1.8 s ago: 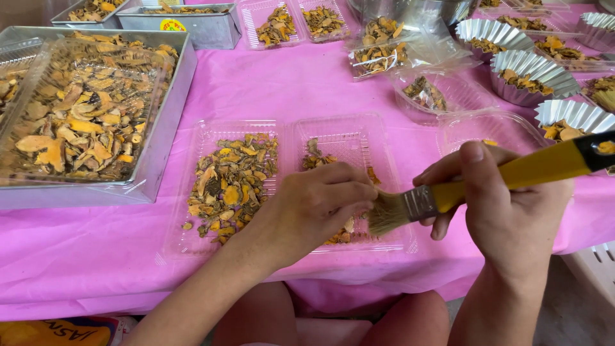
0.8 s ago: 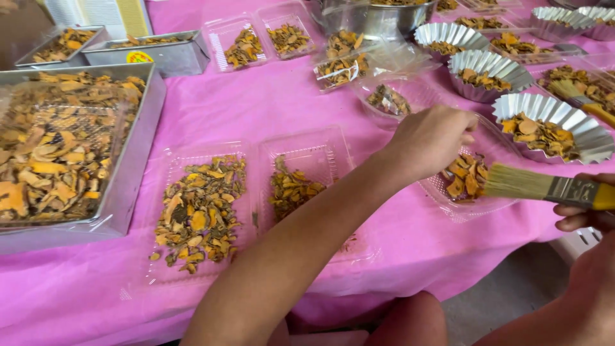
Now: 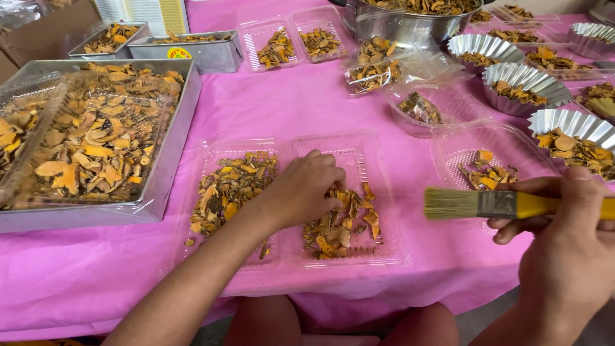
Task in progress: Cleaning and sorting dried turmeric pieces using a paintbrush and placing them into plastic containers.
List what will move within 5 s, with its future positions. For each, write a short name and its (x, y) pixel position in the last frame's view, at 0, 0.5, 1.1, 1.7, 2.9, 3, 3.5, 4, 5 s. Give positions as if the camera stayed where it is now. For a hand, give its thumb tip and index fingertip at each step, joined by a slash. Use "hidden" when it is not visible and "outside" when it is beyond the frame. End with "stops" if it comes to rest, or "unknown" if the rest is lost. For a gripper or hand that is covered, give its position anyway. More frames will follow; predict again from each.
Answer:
yellow-handled paintbrush: (543, 206) (467, 210) (466, 210) (456, 212) (462, 188) (482, 179) (405, 190) (458, 184) (440, 206)
curved dried turmeric slice: (336, 195) (349, 185) (350, 171) (349, 170) (337, 178) (344, 176) (349, 177) (350, 159) (333, 150)
left hand: (340, 205)/(336, 197) (344, 194)/(365, 189) (349, 176)/(354, 173) (345, 175)/(352, 170) (338, 182)/(346, 175) (336, 179)/(344, 167) (338, 172)/(351, 162) (334, 162)/(344, 146) (324, 155)/(327, 138)
right hand: (579, 174)/(515, 189) (451, 175)/(421, 186) (462, 174)/(430, 176) (442, 173)/(413, 172) (440, 162)/(412, 163) (472, 147)/(443, 149) (381, 173)/(361, 175) (444, 153)/(418, 163) (416, 174)/(388, 169)

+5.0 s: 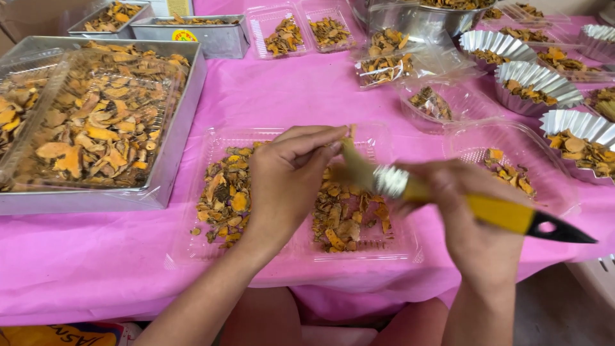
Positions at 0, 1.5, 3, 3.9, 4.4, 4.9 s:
yellow-handled paintbrush: (461, 204) (609, 220) (499, 183) (489, 249) (579, 265) (580, 265)
left hand: (338, 146)/(344, 129) (435, 162)/(439, 163) (365, 176)/(375, 162) (369, 167)/(374, 161) (538, 137)/(542, 139) (334, 173)/(341, 177)
right hand: (438, 170)/(407, 164) outside/(593, 201) (517, 163)/(473, 169) (517, 223)/(468, 210) outside/(565, 234) outside/(571, 243)

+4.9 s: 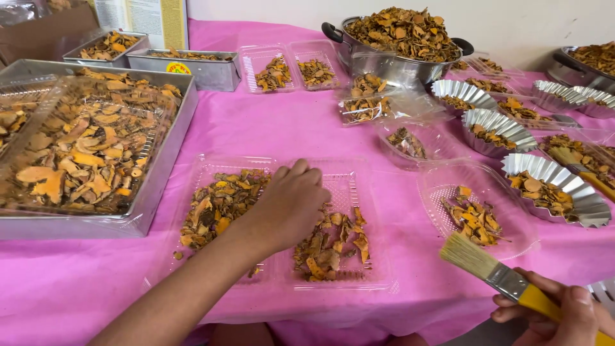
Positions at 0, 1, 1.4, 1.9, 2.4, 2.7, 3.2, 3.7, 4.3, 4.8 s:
yellow-handled paintbrush: (538, 301) (503, 299) (503, 294) (456, 258) (450, 266) (442, 264) (453, 251) (443, 271) (460, 259) (461, 268)
small orange turmeric slice: hidden hidden hidden (336, 209) (352, 204) (351, 205) (346, 205) (345, 203) (350, 207) (354, 206)
left hand: (311, 206)/(318, 210) (315, 223)/(321, 213) (334, 228)/(328, 226) (331, 211)/(334, 212) (344, 209)/(348, 210) (342, 207)/(345, 209) (338, 210)/(342, 209) (341, 206)/(342, 209) (343, 217)/(347, 208) (346, 220)/(348, 213)
right hand: (579, 291)/(529, 279) (529, 280)/(484, 272) (512, 270)/(478, 265) (461, 236)/(427, 234) (454, 240)/(417, 233) (455, 233)/(412, 229) (462, 231)/(411, 226) (454, 242)/(418, 233) (470, 236)/(416, 233) (476, 248)/(427, 239)

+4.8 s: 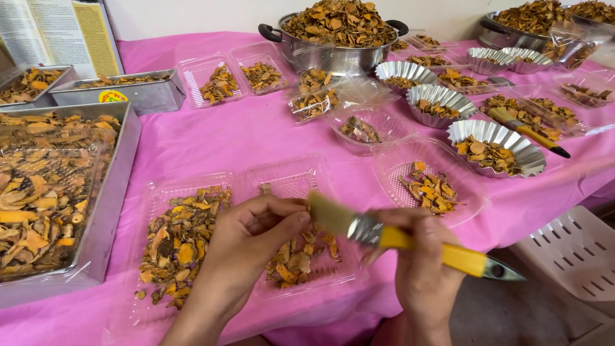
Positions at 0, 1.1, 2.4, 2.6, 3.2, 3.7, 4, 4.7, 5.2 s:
yellow-handled paintbrush: (415, 244) (385, 246) (415, 242) (408, 265) (454, 265) (437, 257) (419, 251) (398, 247) (391, 247)
small orange turmeric slice: (308, 206) (287, 210) (297, 218) hidden hidden hidden hidden hidden hidden
round tan turmeric slice: (300, 262) (300, 262) (300, 262) (300, 262) (300, 262) (302, 257) (311, 241) (296, 220) (290, 226)
left hand: (304, 221)/(304, 214) (282, 211)/(295, 200) (290, 222)/(305, 195) (325, 183)/(331, 168) (355, 157)/(354, 167) (302, 273)/(306, 254) (310, 257)/(311, 233) (298, 238)/(300, 206) (295, 243)/(299, 211)
right hand: (424, 223)/(382, 223) (404, 217)/(358, 225) (423, 223)/(374, 228) (423, 236)/(376, 251) (469, 241)/(423, 247) (451, 234)/(409, 242) (430, 229)/(391, 233) (390, 223)/(360, 223) (383, 214)/(352, 223)

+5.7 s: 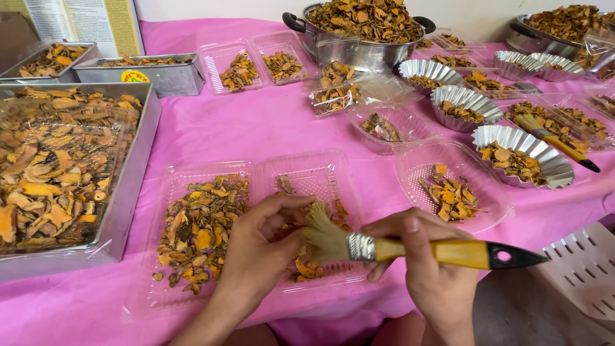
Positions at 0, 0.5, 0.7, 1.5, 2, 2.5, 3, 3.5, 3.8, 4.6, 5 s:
yellow-handled paintbrush: (423, 250) (431, 253) (420, 257) (456, 239) (445, 226) (449, 218) (437, 233) (441, 230) (437, 224) (435, 222) (456, 207)
round tan turmeric slice: (309, 213) (318, 204) (318, 202) (311, 205) (315, 210) (314, 219) (307, 211) (309, 209) (310, 217) (314, 213) (315, 211)
left hand: (311, 236)/(314, 202) (308, 214)/(314, 200) (307, 213)/(312, 197) (301, 215)/(302, 196) (301, 218)/(308, 202) (297, 219)/(308, 205) (304, 220)/(314, 214) (300, 221)/(311, 205) (305, 226)/(319, 213) (298, 221)/(311, 212) (302, 221)/(312, 217)
right hand: (420, 212)/(377, 223) (424, 217)/(383, 218) (414, 219)/(377, 228) (455, 210)/(406, 215) (448, 197)/(402, 201) (455, 189)/(412, 194) (447, 205)/(401, 206) (441, 197)/(393, 204) (444, 192)/(397, 205) (418, 188)/(387, 197) (439, 185)/(403, 189)

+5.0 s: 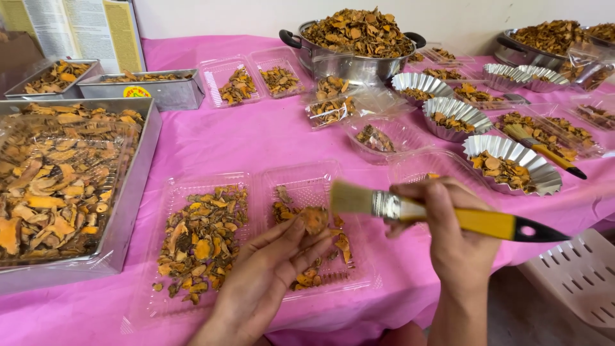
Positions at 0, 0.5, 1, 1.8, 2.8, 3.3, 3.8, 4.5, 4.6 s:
yellow-handled paintbrush: (447, 214) (440, 217) (471, 218) (569, 252) (406, 238) (404, 237) (415, 235) (406, 235) (426, 219)
thin brown turmeric piece: hidden hidden hidden hidden (309, 221) hidden hidden hidden (318, 210)
left hand: (301, 230)/(311, 226) (303, 230)/(315, 221) (312, 224)/(324, 215) (290, 259)/(304, 249) (307, 221)/(314, 212) (310, 221)/(316, 208) (310, 214)/(312, 206) (307, 216)/(306, 203) (308, 216)/(307, 205)
right hand: (430, 193)/(397, 198) (424, 195)/(396, 203) (468, 191)/(445, 191) (600, 255)/(572, 231) (395, 212)/(366, 217) (400, 207)/(370, 213) (407, 205)/(382, 205) (411, 205)/(384, 206) (417, 202)/(393, 200)

